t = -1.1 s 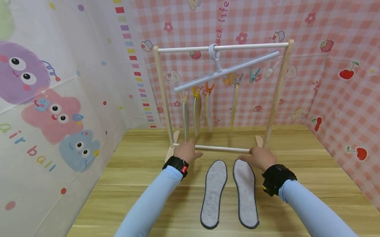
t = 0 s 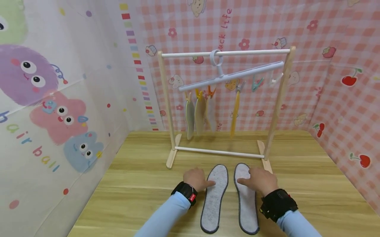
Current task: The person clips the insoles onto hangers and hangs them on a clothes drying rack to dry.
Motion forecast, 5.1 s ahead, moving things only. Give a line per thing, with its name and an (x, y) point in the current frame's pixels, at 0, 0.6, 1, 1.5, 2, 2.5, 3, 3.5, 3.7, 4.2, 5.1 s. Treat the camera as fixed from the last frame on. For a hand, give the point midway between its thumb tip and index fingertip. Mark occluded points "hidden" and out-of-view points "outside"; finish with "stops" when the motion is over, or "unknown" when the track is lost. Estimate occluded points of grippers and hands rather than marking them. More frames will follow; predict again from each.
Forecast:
grey insole with dark edge: (214, 197) (214, 198) (213, 198) (207, 197) (207, 195) (205, 194) (205, 194) (205, 191) (205, 191) (204, 182) (210, 163)
left hand: (206, 180) (209, 183) (208, 184) (206, 184) (207, 182) (208, 181) (208, 180) (207, 178) (207, 176) (207, 167) (210, 153)
right hand: (241, 175) (239, 175) (240, 173) (240, 172) (240, 171) (239, 172) (239, 173) (240, 171) (240, 171) (240, 169) (241, 163)

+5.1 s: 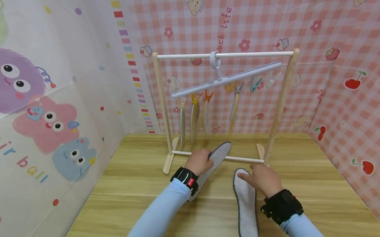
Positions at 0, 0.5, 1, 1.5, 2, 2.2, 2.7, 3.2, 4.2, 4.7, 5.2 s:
grey insole with dark edge: (208, 170) (214, 161) (220, 153) (224, 142) (225, 137) (226, 134) (230, 130) (231, 127) (233, 124) stops
left hand: (208, 159) (212, 151) (218, 145) (221, 141) (224, 137) (226, 135) (231, 130) (233, 128) (234, 127) stops
right hand: (241, 170) (242, 165) (246, 156) (248, 145) (248, 123) (250, 115) (251, 96) (250, 92) (248, 84) (246, 92) (245, 96)

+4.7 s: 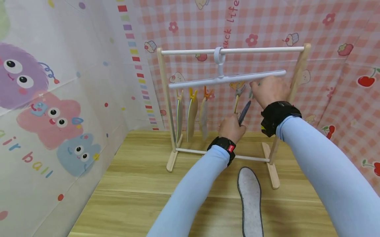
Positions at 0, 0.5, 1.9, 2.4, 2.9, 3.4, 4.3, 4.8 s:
grey insole with dark edge: (240, 121) (244, 121) (248, 128) (250, 126) (256, 109) stops
left hand: (238, 124) (238, 123) (239, 127) (237, 130) (232, 135) (226, 146) (227, 166) (230, 177)
right hand: (253, 89) (252, 93) (247, 105) (245, 115) (248, 124) (251, 135) (253, 167) (256, 176)

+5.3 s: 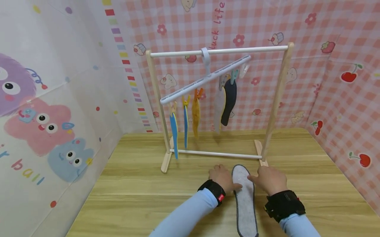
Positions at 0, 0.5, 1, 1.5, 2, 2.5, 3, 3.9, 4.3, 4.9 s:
grey insole with dark edge: (245, 200) (246, 200) (237, 199) (224, 196) (224, 194) (225, 194) (222, 186) (224, 165) (226, 159) (229, 150)
left hand: (230, 179) (234, 181) (229, 182) (226, 182) (227, 182) (227, 179) (222, 174) (223, 160) (224, 156) (227, 149)
right hand: (250, 178) (250, 178) (248, 177) (248, 179) (247, 178) (248, 178) (246, 176) (246, 172) (248, 168) (252, 156)

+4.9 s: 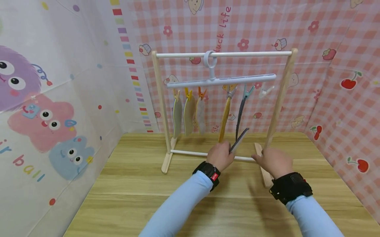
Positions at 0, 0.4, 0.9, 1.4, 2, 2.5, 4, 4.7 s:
grey insole with dark edge: (231, 152) (234, 146) (237, 139) (241, 132) (242, 126) (243, 126) (252, 123) (245, 126)
left hand: (228, 151) (231, 146) (233, 139) (238, 133) (238, 127) (239, 126) (251, 120) (236, 136)
right hand: (253, 158) (256, 142) (261, 113) (262, 99) (258, 93) (261, 92) (258, 94) (254, 112)

